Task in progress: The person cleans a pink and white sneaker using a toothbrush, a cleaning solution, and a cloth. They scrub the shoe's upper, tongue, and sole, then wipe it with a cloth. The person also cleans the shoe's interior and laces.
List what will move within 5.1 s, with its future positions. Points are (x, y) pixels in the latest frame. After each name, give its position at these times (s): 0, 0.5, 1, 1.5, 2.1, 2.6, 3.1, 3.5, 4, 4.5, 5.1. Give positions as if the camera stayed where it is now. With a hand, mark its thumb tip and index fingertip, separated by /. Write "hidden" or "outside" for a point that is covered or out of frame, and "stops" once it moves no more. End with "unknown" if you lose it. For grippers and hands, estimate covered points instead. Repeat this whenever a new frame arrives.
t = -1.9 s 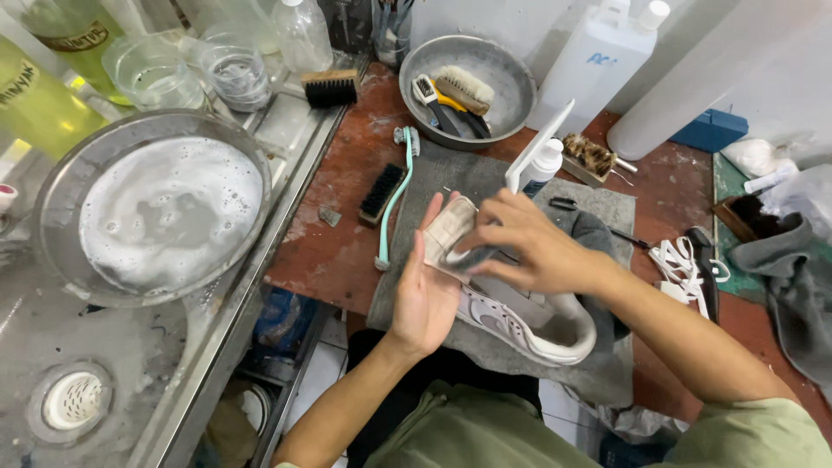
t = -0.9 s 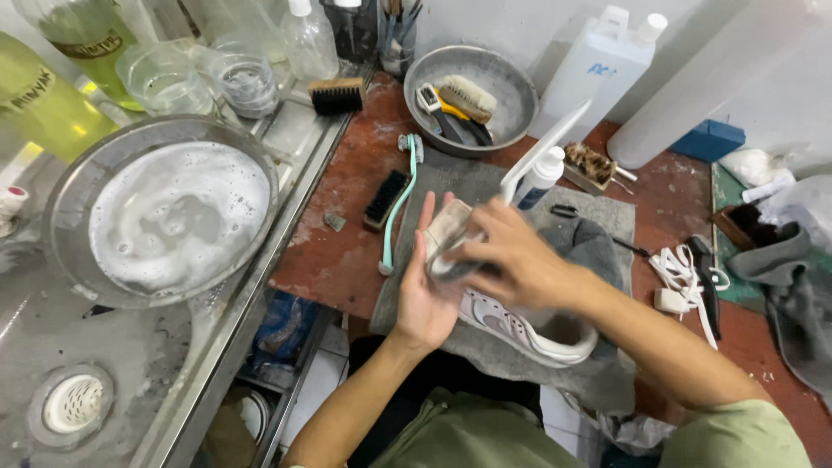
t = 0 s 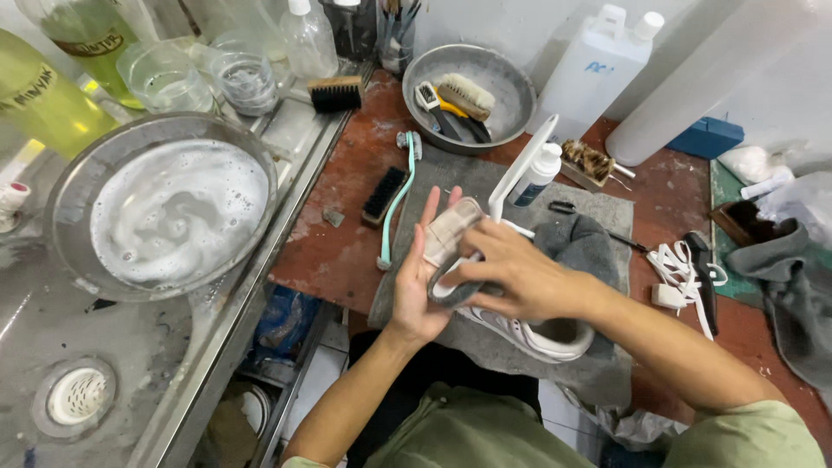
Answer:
pink and white sneaker: (507, 319) (508, 302) (504, 294) (505, 306) (502, 301) (502, 303) (501, 313) (501, 303) (502, 302) (502, 306) (506, 297)
white long-handled brush: (498, 204) (541, 165) (548, 147) (523, 168) (547, 154) (536, 171) (509, 198) (535, 173) (517, 178) (514, 176) (555, 171)
left hand: (415, 237)/(432, 201) (419, 237)/(434, 201) (464, 265)/(454, 220) (475, 266)/(449, 212) (463, 262)/(441, 212) (462, 265)/(444, 211) (453, 243)/(469, 217) (437, 237)/(461, 205) (434, 230)/(456, 197) (424, 233)/(463, 201) (462, 255)/(456, 214)
right hand: (461, 303)/(455, 287) (475, 259)/(470, 240) (475, 242)/(469, 222) (464, 274)/(453, 255) (471, 264)/(462, 239) (473, 277)/(462, 252) (458, 301)/(446, 281) (470, 277)/(461, 256) (463, 281)/(452, 261) (458, 280)/(446, 257) (474, 264)/(471, 232)

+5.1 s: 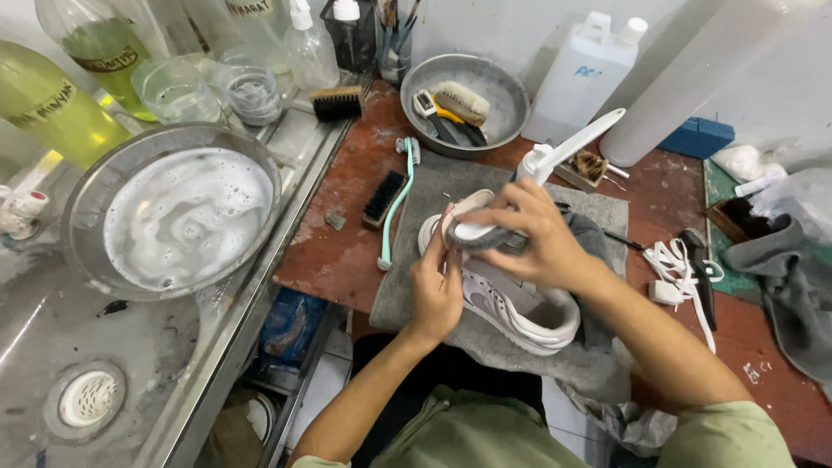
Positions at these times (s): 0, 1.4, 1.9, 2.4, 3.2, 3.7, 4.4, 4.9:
pink and white sneaker: (501, 292) (495, 286) (486, 296) (488, 288) (483, 293) (488, 277) (472, 289) (492, 289)
white long-handled brush: (543, 169) (548, 164) (536, 187) (542, 174) (534, 187) (554, 155) (503, 203) (523, 161)
left hand: (458, 252)/(451, 213) (450, 257)/(440, 216) (466, 262)/(435, 213) (456, 249)/(453, 207) (452, 253)/(449, 210) (459, 259)/(449, 211) (423, 231)/(440, 202) (417, 233)/(429, 200)
right hand: (469, 261)/(465, 229) (464, 256)/(457, 228) (464, 269)/(456, 240) (467, 255)/(460, 228) (465, 262)/(460, 235) (468, 243)/(458, 215) (448, 285)/(439, 262) (454, 269)/(445, 246)

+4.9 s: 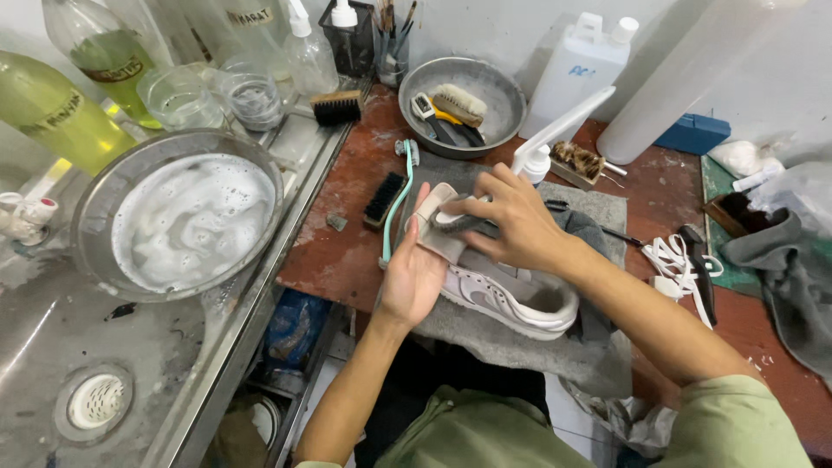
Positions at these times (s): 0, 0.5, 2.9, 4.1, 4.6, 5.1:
pink and white sneaker: (494, 283) (476, 280) (470, 274) (480, 258) (489, 279) (465, 269)
white long-handled brush: (523, 156) (314, 104) (216, 205) stops
dark gray cloth: (585, 234) (585, 234) (629, 200) (522, 211) (571, 189) (633, 249)
left hand: (419, 229)/(431, 196) (394, 238)/(412, 212) (400, 261)/(397, 229) (430, 279)/(463, 259) (438, 286)/(480, 286) (418, 287)/(462, 278)
right hand: (456, 264)/(447, 241) (286, 213)/(265, 183) (603, 300)/(593, 289) (486, 152)/(508, 157) (556, 107)/(567, 146) (617, 205)/(628, 211)

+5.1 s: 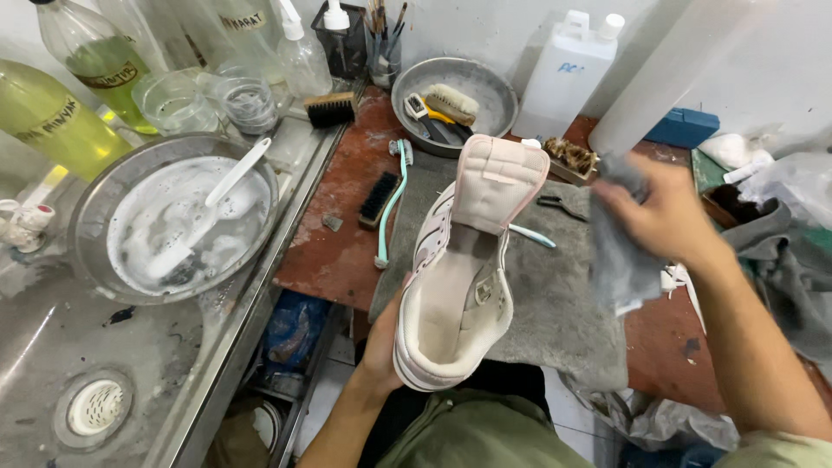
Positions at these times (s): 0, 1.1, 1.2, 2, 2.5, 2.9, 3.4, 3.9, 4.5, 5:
pink and white sneaker: (458, 266) (445, 255) (448, 252) (453, 257) (456, 259) (417, 297) (405, 320) (405, 333) (395, 334) (368, 278)
white long-handled brush: (211, 208) (211, 208) (211, 208) (211, 208) (211, 208) (211, 208) (211, 208) (179, 210) outside (326, 83)
dark gray cloth: (621, 241) (560, 284) stops
white foam pump bottle with blue label: (530, 146) (561, 164) (546, 192) (512, 200) (508, 197) (547, 174) (487, 183) stops
left hand: (412, 285)/(455, 275) (407, 251)/(420, 247) (407, 250)/(423, 244) (411, 248)/(438, 244) (409, 250)/(438, 249) (372, 305)/(405, 283) (364, 332)/(395, 313) (365, 334)/(398, 315) (343, 341)/(362, 309) (364, 342)/(314, 277)
right hand: (606, 199)/(616, 205) (543, 201)/(547, 121) (535, 222)/(518, 165) (510, 226)/(480, 197) (508, 221)/(487, 186) (524, 181)/(547, 131) (290, 195)/(277, 168) (191, 199)/(194, 196) (62, 285)/(63, 307) (312, 98)/(323, 97)

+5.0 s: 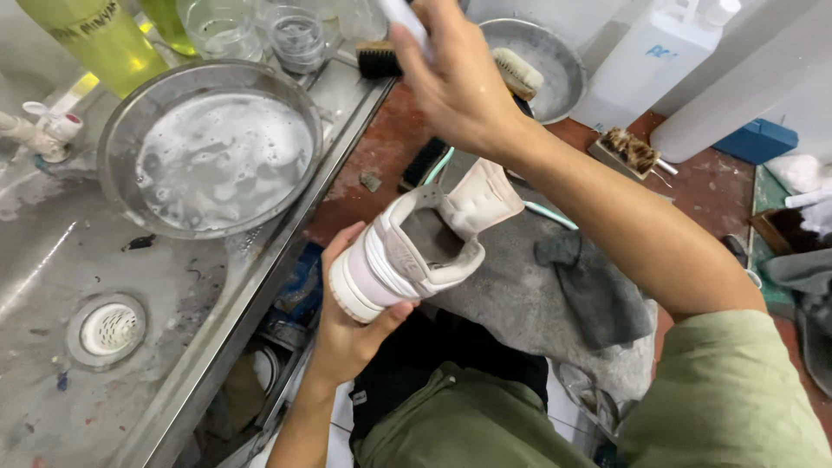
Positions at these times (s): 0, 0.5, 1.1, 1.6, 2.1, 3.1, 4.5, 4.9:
pink and white sneaker: (416, 247) (437, 234) (449, 194) (468, 193) (479, 194) (519, 210) (430, 257) (478, 259)
white long-handled brush: (406, 23) (500, 65) (579, 261) (604, 219) (624, 214) (626, 239) (280, 143) (280, 143)
dark gray cloth: (595, 289) (595, 289) (595, 289) (595, 289) (595, 289) (595, 289) (597, 282) (525, 296)
left hand: (406, 313)/(359, 237) (399, 288)/(350, 170) (395, 195)/(391, 110) (428, 208)/(436, 113) (445, 226)/(447, 121) (486, 241)/(489, 133) (373, 335)/(368, 232) (437, 316)/(441, 234)
right hand: (394, 37)/(403, 39) (481, 79)/(488, 44) (595, 290)/(563, 243) (499, 247)/(506, 252) (504, 251)/(506, 258) (521, 251)/(531, 267) (608, 307)/(602, 284) (493, 287)/(491, 289)

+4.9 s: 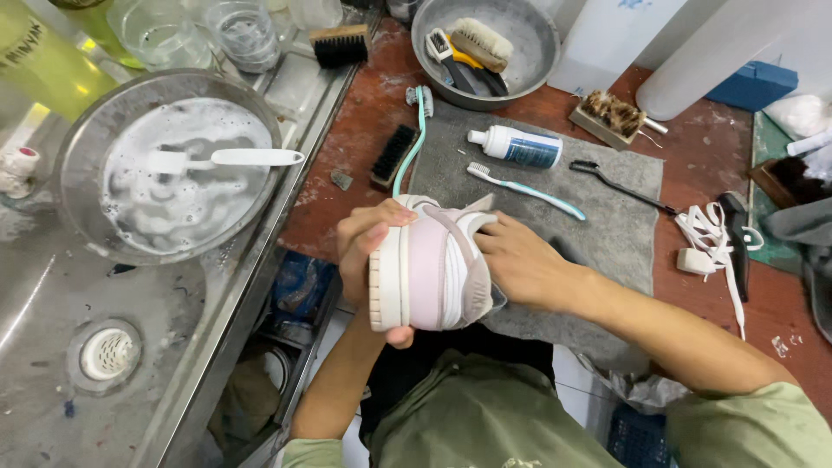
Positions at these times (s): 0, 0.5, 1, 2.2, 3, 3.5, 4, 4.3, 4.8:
pink and white sneaker: (429, 266) (402, 268) (438, 269) (374, 252) (428, 225) (373, 230) (195, 342) (149, 415) (50, 448)
white long-handled brush: (221, 159) (221, 159) (221, 159) (221, 159) (221, 159) (221, 159) (221, 159) (161, 172) (50, 317)
dark gray cloth: (501, 289) (504, 288) (499, 291) (593, 242) stops
white foam pump bottle with blue label: (517, 147) (517, 147) (517, 147) (584, 160) (512, 201) (555, 146) (573, 130) stops
left hand: (389, 334)/(388, 244) (362, 368)/(351, 226) (414, 293)/(403, 235) (312, 336)/(326, 277) (387, 329)/(387, 270) (336, 340)/(295, 241) (158, 445)/(155, 366) outside/(119, 427) outside/(41, 462)
right hand: (472, 278)/(471, 280) (506, 271)/(499, 255) (465, 273)/(468, 270) (557, 181)/(570, 102) (506, 231)/(485, 201) (525, 162)/(558, 100) (379, 113)/(388, 84) (213, 190)/(160, 163) (98, 325)/(79, 316)

